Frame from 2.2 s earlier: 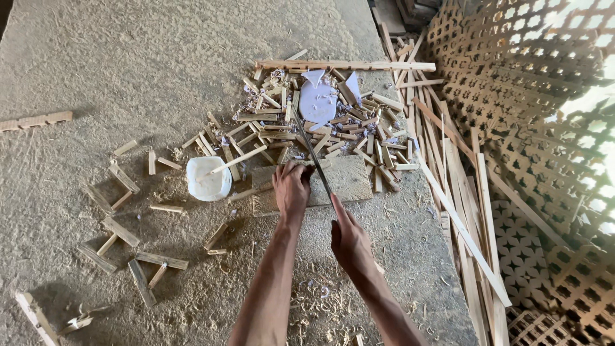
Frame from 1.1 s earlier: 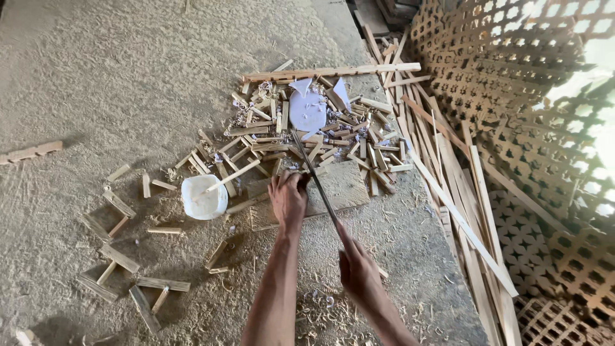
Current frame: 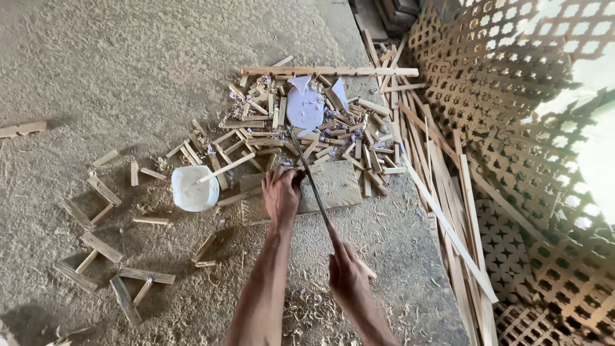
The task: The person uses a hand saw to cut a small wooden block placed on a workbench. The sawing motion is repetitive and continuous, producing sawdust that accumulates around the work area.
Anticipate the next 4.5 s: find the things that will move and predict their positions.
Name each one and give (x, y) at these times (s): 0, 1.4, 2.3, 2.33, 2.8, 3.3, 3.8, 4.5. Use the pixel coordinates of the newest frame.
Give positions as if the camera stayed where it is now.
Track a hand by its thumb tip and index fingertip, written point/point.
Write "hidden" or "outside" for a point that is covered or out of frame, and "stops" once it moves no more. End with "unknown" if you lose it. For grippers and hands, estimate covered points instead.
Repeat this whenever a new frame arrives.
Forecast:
left hand: (300, 175)/(295, 173) (304, 180)/(297, 177) (305, 183)/(297, 177) (305, 183)/(296, 178) (304, 183)/(298, 183) (306, 184)/(302, 184) (304, 184)/(300, 180) (305, 182)/(297, 179)
right hand: (333, 256)/(331, 228) (341, 257)/(346, 231) (330, 241)/(332, 215) (329, 240)/(331, 214) (321, 226)/(321, 198) (325, 236)/(323, 205) (331, 250)/(331, 221) (328, 242)/(318, 211)

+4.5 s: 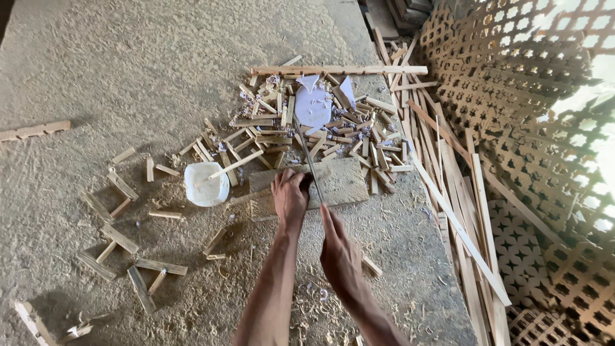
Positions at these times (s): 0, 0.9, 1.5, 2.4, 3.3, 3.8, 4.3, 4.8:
right hand: (334, 236)/(324, 205) (343, 246)/(338, 215) (330, 221)/(328, 190) (329, 223)/(332, 193) (352, 277)/(363, 239) (374, 258)/(387, 214) (378, 260)/(393, 228) (372, 263)/(379, 243)

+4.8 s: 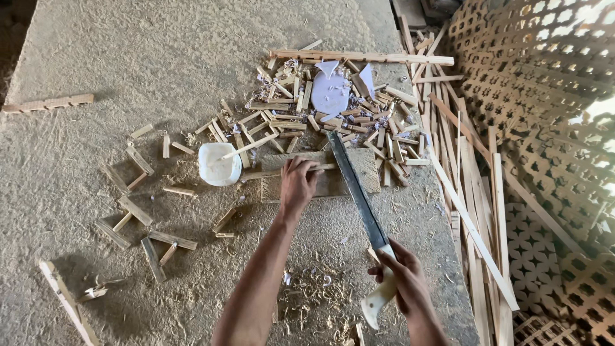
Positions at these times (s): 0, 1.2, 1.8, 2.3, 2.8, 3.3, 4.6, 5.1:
right hand: (378, 254)/(387, 236) (338, 233)/(339, 199) (342, 222)/(338, 188) (348, 250)/(348, 221) (343, 219)/(342, 192) (357, 266)/(358, 236) (338, 227)/(347, 199) (333, 211)/(335, 181)

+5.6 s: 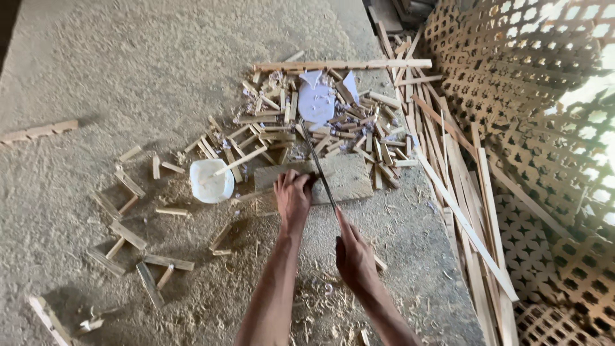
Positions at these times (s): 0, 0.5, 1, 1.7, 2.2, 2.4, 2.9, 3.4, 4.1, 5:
left hand: (311, 182)/(311, 181) (316, 177)/(310, 180) (320, 179)/(313, 181) (318, 176)/(312, 174) (315, 183)/(310, 177) (322, 182)/(316, 180) (319, 177)/(315, 177) (322, 180)/(316, 181) (323, 185)/(319, 180) (313, 179)/(313, 178)
right hand: (336, 242)/(332, 209) (344, 230)/(338, 195) (342, 227)/(348, 200) (336, 220)/(340, 194) (340, 235)/(342, 208) (342, 239)/(347, 210) (346, 236)/(343, 196) (345, 243)/(352, 222) (346, 232)/(354, 208) (337, 223)/(333, 195)

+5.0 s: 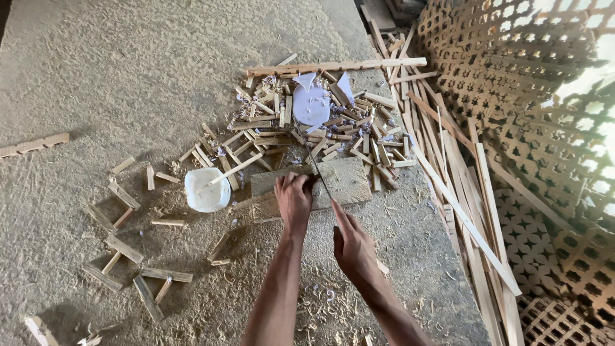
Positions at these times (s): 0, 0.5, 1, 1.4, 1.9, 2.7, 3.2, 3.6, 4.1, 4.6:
thin wooden strip: (277, 192) (276, 193) (278, 194) (278, 195) (279, 196) (281, 196) (280, 196) (282, 195) (285, 195) (282, 205)
right hand: (336, 230)/(331, 200) (332, 234)/(330, 204) (338, 233)/(345, 205) (343, 232)/(346, 206) (340, 236)/(344, 211) (341, 245)/(343, 219) (363, 300)/(367, 270) (393, 290)/(400, 256) (386, 278)/(396, 236) (366, 258)/(366, 248)

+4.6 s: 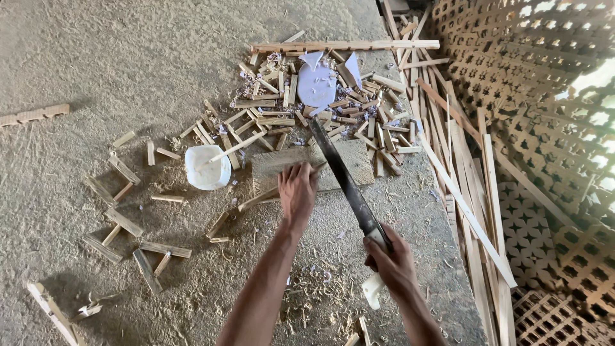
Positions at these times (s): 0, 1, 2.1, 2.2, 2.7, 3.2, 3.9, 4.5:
thin wooden strip: (283, 187) (281, 181) (285, 177) (284, 177) (275, 174) stops
left hand: (318, 170)/(312, 176) (307, 172)/(305, 165) (314, 166)/(312, 166) (312, 168)/(308, 158) (306, 168)/(304, 162) (303, 167)/(304, 167) (306, 162)/(303, 158) (305, 165)/(304, 166)
right hand: (365, 243)/(366, 233) (364, 239)/(369, 219) (358, 238)/(361, 220) (356, 236)/(360, 220) (339, 224)/(349, 199) (339, 241)/(337, 210) (337, 235)/(336, 208) (321, 200)/(321, 171)

